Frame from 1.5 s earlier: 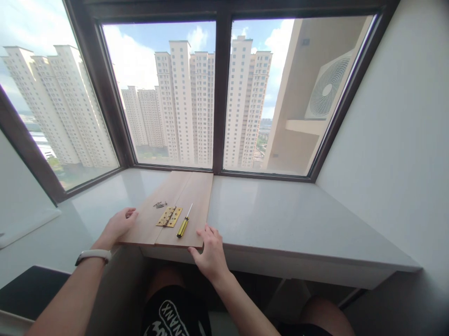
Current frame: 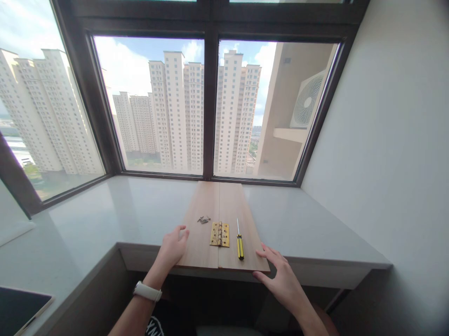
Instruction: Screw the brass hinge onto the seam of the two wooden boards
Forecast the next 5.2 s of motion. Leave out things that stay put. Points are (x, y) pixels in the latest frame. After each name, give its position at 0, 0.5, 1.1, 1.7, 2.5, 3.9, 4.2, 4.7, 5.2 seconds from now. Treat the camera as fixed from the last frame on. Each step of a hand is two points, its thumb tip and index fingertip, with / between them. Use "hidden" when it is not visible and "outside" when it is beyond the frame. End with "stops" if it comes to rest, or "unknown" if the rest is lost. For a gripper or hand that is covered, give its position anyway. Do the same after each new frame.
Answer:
light wooden board: (203, 222) (211, 219) (212, 218) (210, 218) stops
brass hinge: (220, 234) (229, 231) (229, 230) (227, 230) (227, 230) (227, 230) (227, 230) (228, 230) (228, 225)
yellow and black screwdriver: (239, 242) (248, 237) (248, 235) (246, 235) (246, 235) (246, 235) (246, 233) (246, 228) (246, 229)
small pile of screws: (204, 220) (212, 217) (213, 216) (211, 216) (211, 216) hidden (214, 215) (212, 215) (210, 215)
left hand: (186, 233)/(187, 228) (199, 229)/(198, 224) (210, 262)/(204, 234) (208, 260)/(203, 231) (207, 259)/(202, 229) (217, 216)/(218, 215) (219, 217)/(217, 214) (227, 246)/(231, 214) (227, 243)/(236, 214)
right hand: (259, 271)/(257, 252) (268, 264)/(265, 247) (257, 263)/(263, 246) (255, 263)/(262, 244) (255, 263)/(260, 243) (242, 239)/(248, 236) (247, 237)/(249, 238) (249, 229)/(253, 230) (234, 232)/(233, 228)

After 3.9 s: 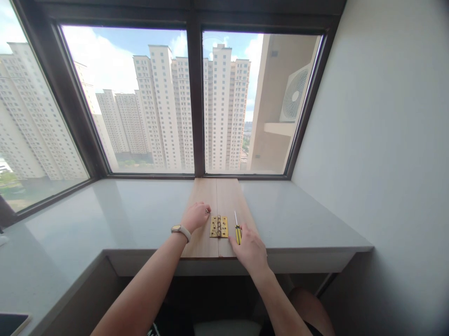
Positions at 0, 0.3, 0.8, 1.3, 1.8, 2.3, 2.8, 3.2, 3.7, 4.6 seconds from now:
brass hinge: (219, 227) (219, 227) (219, 227) (219, 222) (218, 224) (221, 213) (219, 207) (221, 209) (218, 210) (220, 218)
left hand: (209, 214)/(210, 213) (210, 214)/(208, 212) (218, 243)/(222, 211) (218, 240)/(226, 211) (213, 228)/(212, 228) (214, 218)/(213, 218) (219, 216)/(219, 216) (214, 213)/(216, 213) (216, 216)/(216, 215) (206, 219)/(214, 217)
right hand: (233, 235)/(239, 231) (238, 232)/(240, 233) (240, 225)/(244, 225) (226, 229)/(225, 225) (225, 231)/(223, 233) (229, 218)/(229, 219) (224, 216)/(224, 219) (230, 215)/(228, 217) (223, 217)/(222, 220) (235, 218)/(228, 212)

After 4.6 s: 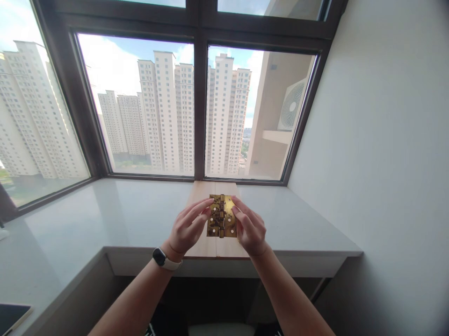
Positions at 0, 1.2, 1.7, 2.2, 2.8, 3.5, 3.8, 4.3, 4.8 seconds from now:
brass hinge: (222, 216) (217, 230) stops
left hand: (208, 217)/(216, 215) (211, 232)/(212, 232) (207, 230)/(209, 227) (207, 234)/(207, 227) (210, 236)/(211, 230) stops
right hand: (234, 217)/(228, 211) (224, 233)/(224, 229) (222, 232)/(221, 229) (217, 235)/(212, 232) stops

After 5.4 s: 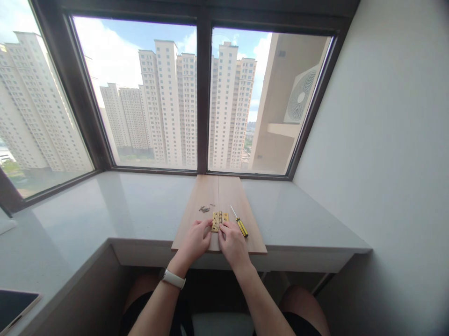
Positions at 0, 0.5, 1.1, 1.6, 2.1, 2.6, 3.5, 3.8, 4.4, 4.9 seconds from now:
single small screw: (213, 204) (213, 204) (213, 204) (213, 204) (213, 204) (213, 204) (215, 205) (215, 201) (217, 213) (215, 210)
left hand: (211, 232)/(216, 220) (211, 232)/(215, 220) (211, 232)/(215, 221) (210, 232)/(215, 220) (211, 232)/(216, 221) (212, 231)/(216, 219) (212, 204)/(215, 208) (213, 202)/(216, 202) (217, 212)/(218, 214) (216, 210)/(216, 211)
right hand: (222, 231)/(217, 225) (224, 231)/(227, 217) (224, 231)/(228, 217) (225, 231)/(228, 217) (225, 231)/(228, 217) (224, 230)/(228, 217) (223, 228)/(229, 216) (224, 227)/(228, 217) (223, 231)/(219, 229) (223, 230)/(219, 230)

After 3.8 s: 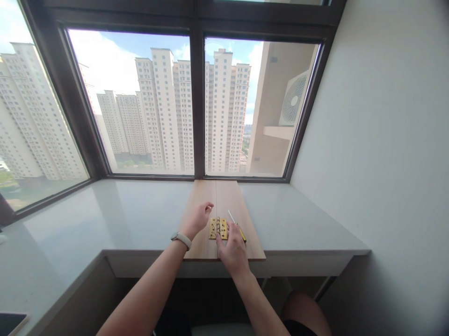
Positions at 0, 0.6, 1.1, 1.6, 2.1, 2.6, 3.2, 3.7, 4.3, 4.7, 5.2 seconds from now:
yellow and black screwdriver: (238, 228) (238, 228) (238, 228) (238, 228) (238, 228) (238, 228) (238, 228) (238, 228) (238, 228) (235, 227) (226, 204)
single small screw: (212, 207) (214, 219) stops
left hand: (210, 208)/(213, 208) (214, 218)/(215, 220) (213, 216)/(213, 217) (212, 215)/(212, 215) (212, 215)/(213, 216) (213, 215)/(213, 216) stops
right hand: (221, 234)/(225, 224) (220, 238)/(216, 236) (220, 237)/(216, 237) (220, 237)/(214, 233) (219, 236)/(214, 234) (220, 236)/(214, 234) (218, 237)/(214, 234) (219, 236)/(215, 234) (224, 235)/(221, 229) (240, 230)/(241, 230) (233, 202)/(227, 201)

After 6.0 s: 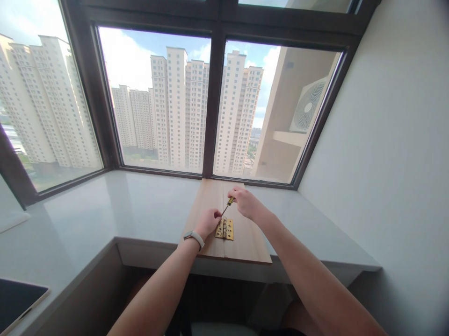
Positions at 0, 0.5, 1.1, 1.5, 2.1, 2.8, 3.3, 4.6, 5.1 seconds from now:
left hand: (221, 219)/(222, 218) (221, 219)/(222, 219) (224, 209)/(221, 200) (227, 200)/(227, 199) (229, 200)/(227, 198) (230, 199)/(227, 196) (227, 197)/(228, 188) (228, 193)/(230, 187) (228, 191)/(231, 185)
right hand: (236, 200)/(228, 201) (234, 198)/(225, 199) (222, 194)/(226, 192) (225, 193)/(222, 189) (222, 191)/(226, 190) (223, 190)/(225, 193) (237, 211)/(239, 210) (239, 217)/(239, 220) (239, 217)/(239, 219)

